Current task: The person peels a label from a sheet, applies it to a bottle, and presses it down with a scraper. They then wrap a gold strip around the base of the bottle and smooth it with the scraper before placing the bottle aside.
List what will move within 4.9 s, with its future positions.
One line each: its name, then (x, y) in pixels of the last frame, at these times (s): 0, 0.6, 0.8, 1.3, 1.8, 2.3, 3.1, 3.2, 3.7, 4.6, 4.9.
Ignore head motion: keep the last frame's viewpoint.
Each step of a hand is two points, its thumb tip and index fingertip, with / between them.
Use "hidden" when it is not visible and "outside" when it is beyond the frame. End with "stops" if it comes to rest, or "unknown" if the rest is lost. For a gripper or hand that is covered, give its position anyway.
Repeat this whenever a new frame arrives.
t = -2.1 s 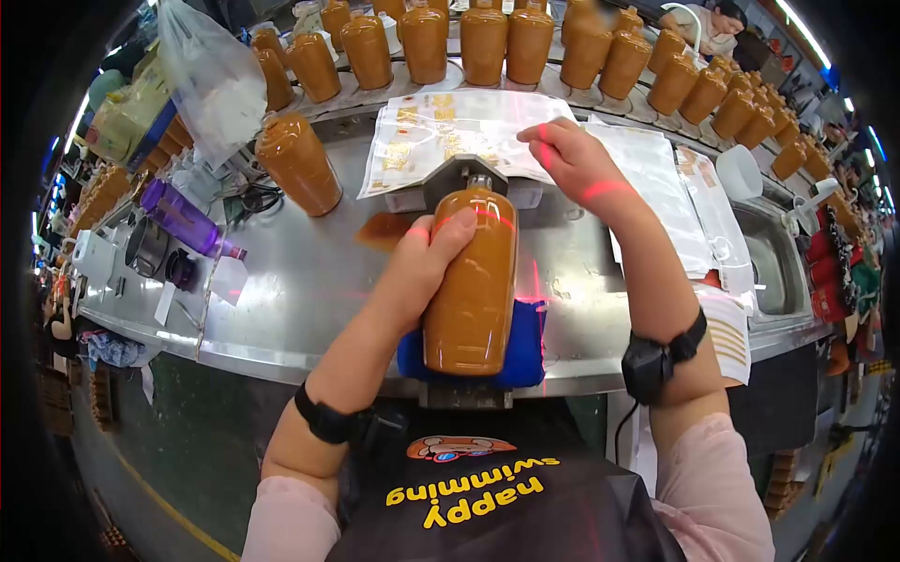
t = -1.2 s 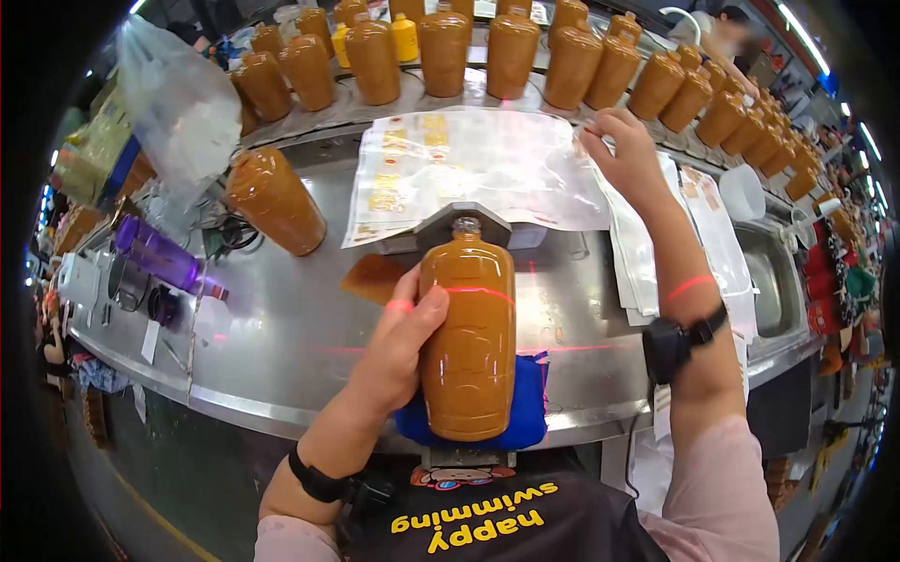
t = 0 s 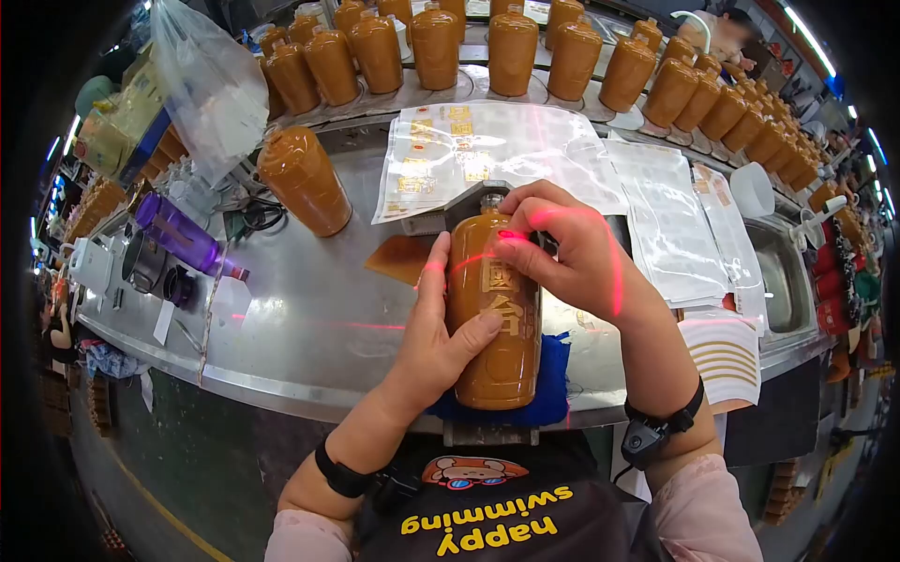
green scraper: hidden hidden hidden hidden (558, 300) (559, 300) (558, 303) (557, 302) (555, 302) (570, 244) (567, 243)
left hand: (496, 312)/(447, 241) (498, 311)/(451, 237) (497, 314)/(449, 239) (486, 301)/(448, 238) (486, 287)/(452, 228) (476, 267)/(457, 221) (488, 224)/(481, 218) (486, 221)/(482, 214) (500, 251)/(505, 215) (496, 231)/(482, 210) (492, 228)/(479, 210)
right hand: (502, 249)/(519, 240) (500, 251)/(519, 241) (500, 250)/(522, 240) (545, 230)/(546, 204) (533, 312)/(539, 239) (532, 312)/(538, 241) (520, 317)/(544, 243) (519, 315)/(543, 244) (517, 315)/(543, 242) (560, 219)/(561, 203) (560, 223)/(560, 207)

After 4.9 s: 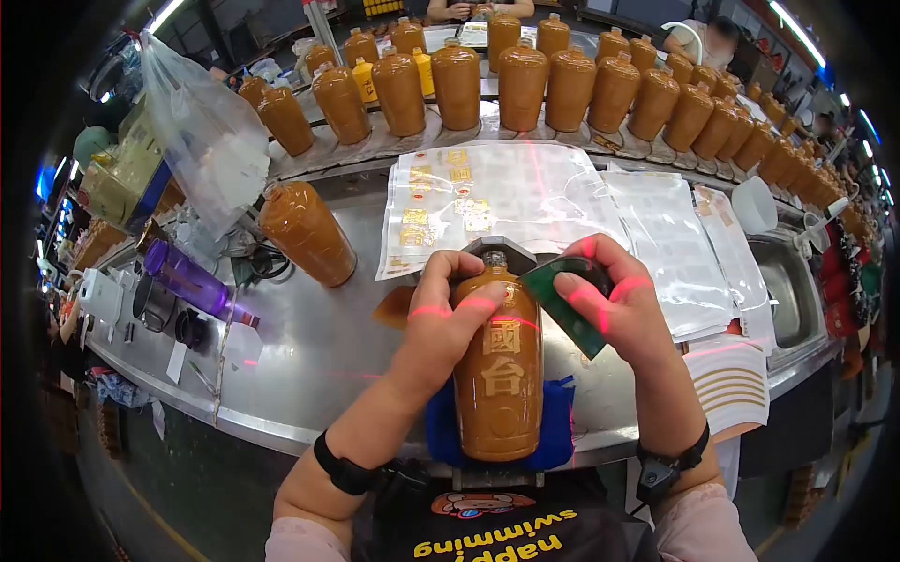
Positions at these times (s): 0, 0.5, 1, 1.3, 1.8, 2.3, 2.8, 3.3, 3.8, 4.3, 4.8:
brown ceramic bottle: (496, 362) (497, 363) (501, 365) (502, 364) (495, 363) (501, 365) (492, 367) (500, 373) (498, 374) (512, 380) (508, 365)
green scraper: (568, 301) (564, 306) (528, 282) (545, 281) (548, 313) (554, 317) (482, 337) (546, 324) (532, 331) (550, 402) hidden
left hand: (494, 290)/(481, 269) (490, 293)/(481, 271) (506, 382)/(510, 350) (510, 386)/(508, 344) (483, 381)/(479, 338) (491, 322)/(498, 290) (457, 407)/(443, 349) (494, 394)/(485, 325) (513, 476)/(508, 404) (518, 482)/(482, 387) (471, 433)/(448, 345)
right hand: (560, 282)/(561, 264) (558, 287)/(560, 270) (516, 271)/(515, 247) (536, 261)/(538, 242) (545, 287)/(544, 283) (550, 290)/(547, 284) (498, 372)/(489, 357) (547, 298)/(544, 298) (536, 338)/(542, 320) (548, 402)/(553, 381) (674, 322)/(673, 310)

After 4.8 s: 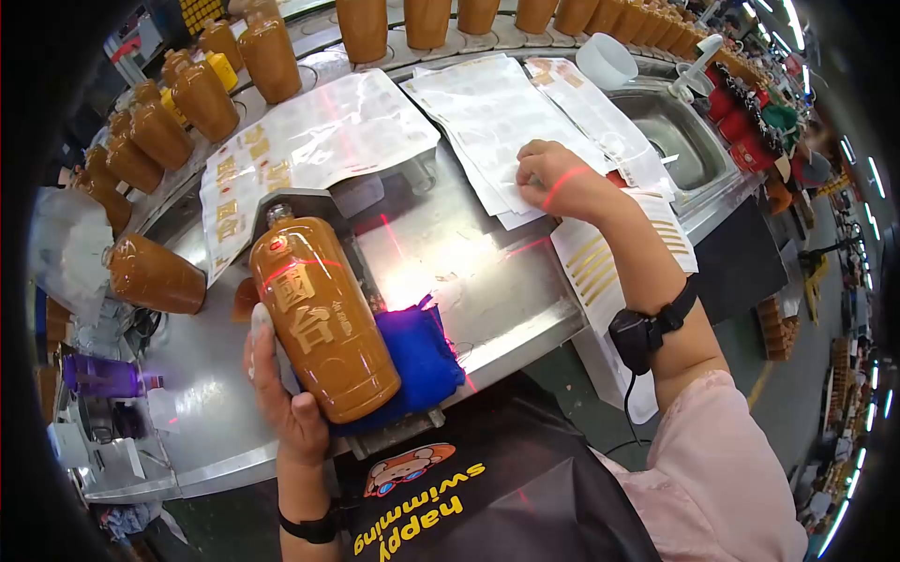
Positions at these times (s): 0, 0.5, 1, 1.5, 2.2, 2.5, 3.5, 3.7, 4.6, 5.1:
gold Chinese-character label: (300, 296) (300, 300) (300, 297) (302, 301) (293, 303) (301, 303) (286, 295) (276, 290) (304, 331) (307, 327)
translucent white cover sheet: (501, 124) (501, 124) (504, 130) (512, 97) (720, 156) (729, 298) (742, 369) (742, 369) hidden hidden
left hand: (307, 401)/(260, 320) (302, 400)/(255, 319) (300, 399)/(257, 319) (299, 399)/(260, 320) (264, 386)/(256, 312) (281, 387)/(257, 308) (278, 363)/(256, 291) (262, 360)/(253, 293) (282, 385)/(266, 330) (284, 383)/(263, 328)
right hand: (529, 195)/(523, 184) (529, 212)/(528, 191) (535, 203)/(533, 196) (536, 104)/(558, 90) (741, 190)/(736, 174) (731, 326)/(728, 318) (681, 259)/(675, 239) (638, 262)/(630, 241) (488, 71)/(489, 51) (490, 70)/(504, 61)

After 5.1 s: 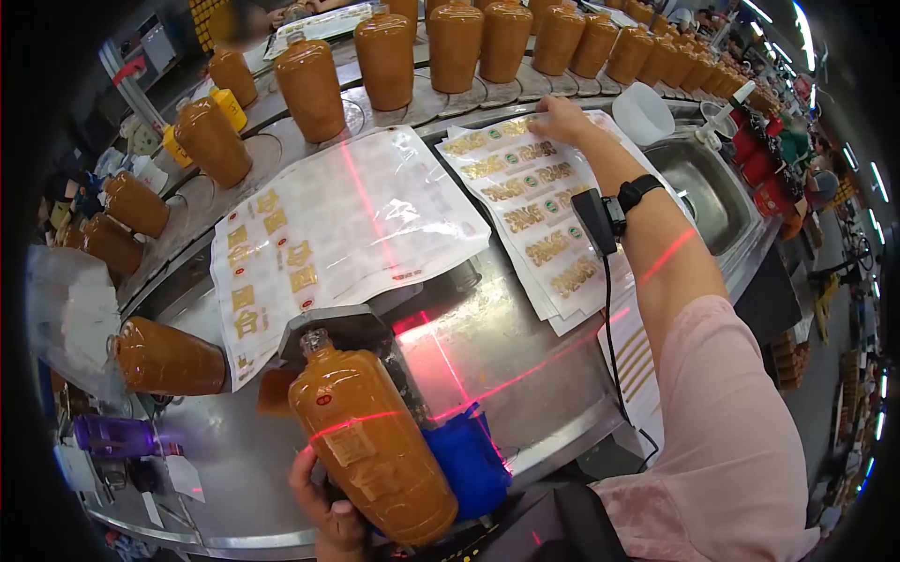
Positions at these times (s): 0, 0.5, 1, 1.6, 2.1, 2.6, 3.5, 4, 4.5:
gold strip label with green emblem: (492, 135) (497, 122) (498, 168) (488, 445) (415, 503) (420, 481) (418, 474) (418, 472) (406, 480)
left hand: (341, 512)/(302, 441) (340, 511)/(305, 440) (341, 512)/(302, 437) (293, 552)/(255, 463) (373, 548)/(373, 543) (363, 518)/(364, 520) (369, 518)/(363, 520) (370, 517)/(363, 520) (385, 534)/(320, 457)
right hand: (527, 125)/(540, 115) (529, 94)/(534, 87) (626, 164)/(632, 160) (543, 399)/(599, 359) (487, 500)/(511, 490) (490, 470)/(502, 466) (478, 460)/(486, 454) (473, 454)/(481, 445) (434, 518)/(416, 426)

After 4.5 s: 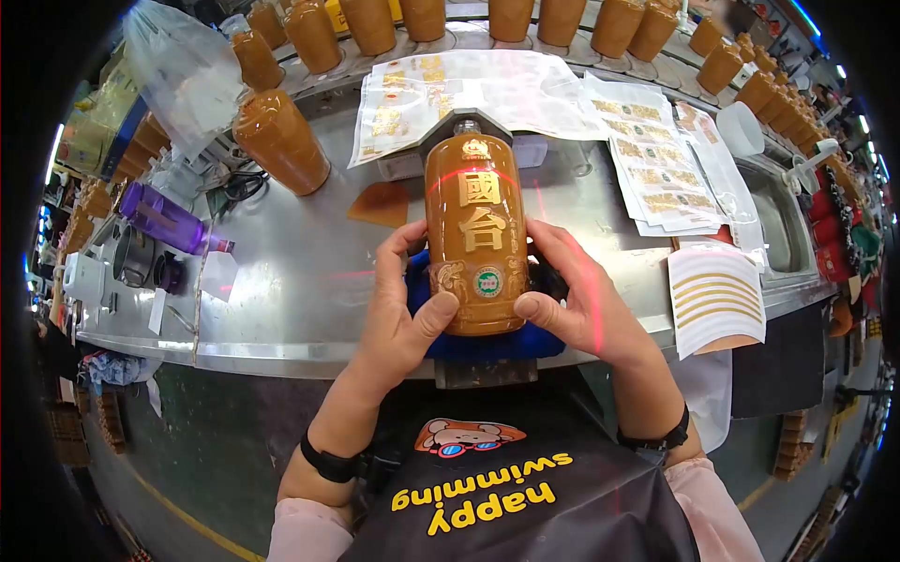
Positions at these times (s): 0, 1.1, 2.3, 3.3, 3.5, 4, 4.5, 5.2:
gold Chinese-character label: (480, 200) (481, 200) (499, 200) (500, 201) (438, 207) stops
green scraper: (547, 280) (545, 277) (543, 287) (547, 286) (557, 284) (548, 229) (570, 240) (569, 270)
gold strip label with green emblem: (487, 282) (486, 282) (485, 281) (495, 283) (470, 282) (466, 282) (477, 280) (480, 275)
left hand: (461, 298)/(423, 221) (459, 301)/(422, 225) (435, 270)/(418, 215) (499, 329)/(448, 235) (485, 340)/(417, 249) (492, 339)/(420, 242) (490, 343)/(427, 244) (475, 267)/(424, 201)
right hand: (511, 308)/(527, 219) (514, 307)/(522, 216) (513, 310)/(522, 225) (519, 311)/(523, 226) (522, 305)/(527, 225) (538, 282)/(503, 252) (546, 282)/(541, 277) (573, 254)/(566, 217)

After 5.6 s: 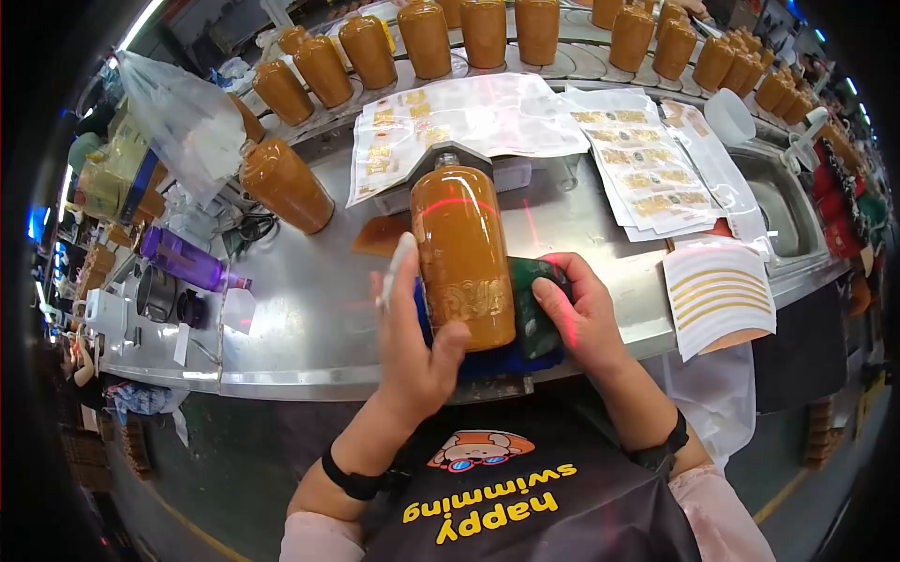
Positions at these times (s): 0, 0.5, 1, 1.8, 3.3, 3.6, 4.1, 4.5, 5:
green scraper: (537, 303) (520, 349) (489, 281) (488, 288) (486, 308) (463, 366) (546, 295) (523, 312) hidden
left hand: (470, 318)/(420, 250) (494, 345)/(440, 270) (476, 346)/(414, 267) (483, 349)/(410, 261) (485, 347)/(403, 264) (482, 348)/(407, 268) (464, 357)/(403, 282) (466, 354)/(425, 297) (444, 344)/(414, 293)
right hand: (533, 283)/(533, 271) (511, 360)/(502, 340) (498, 321)/(496, 301) (486, 281)/(492, 262) (496, 328)/(480, 302) (472, 369)/(452, 344) (537, 270)/(544, 273) (516, 290)/(524, 294) (739, 270)/(724, 253)

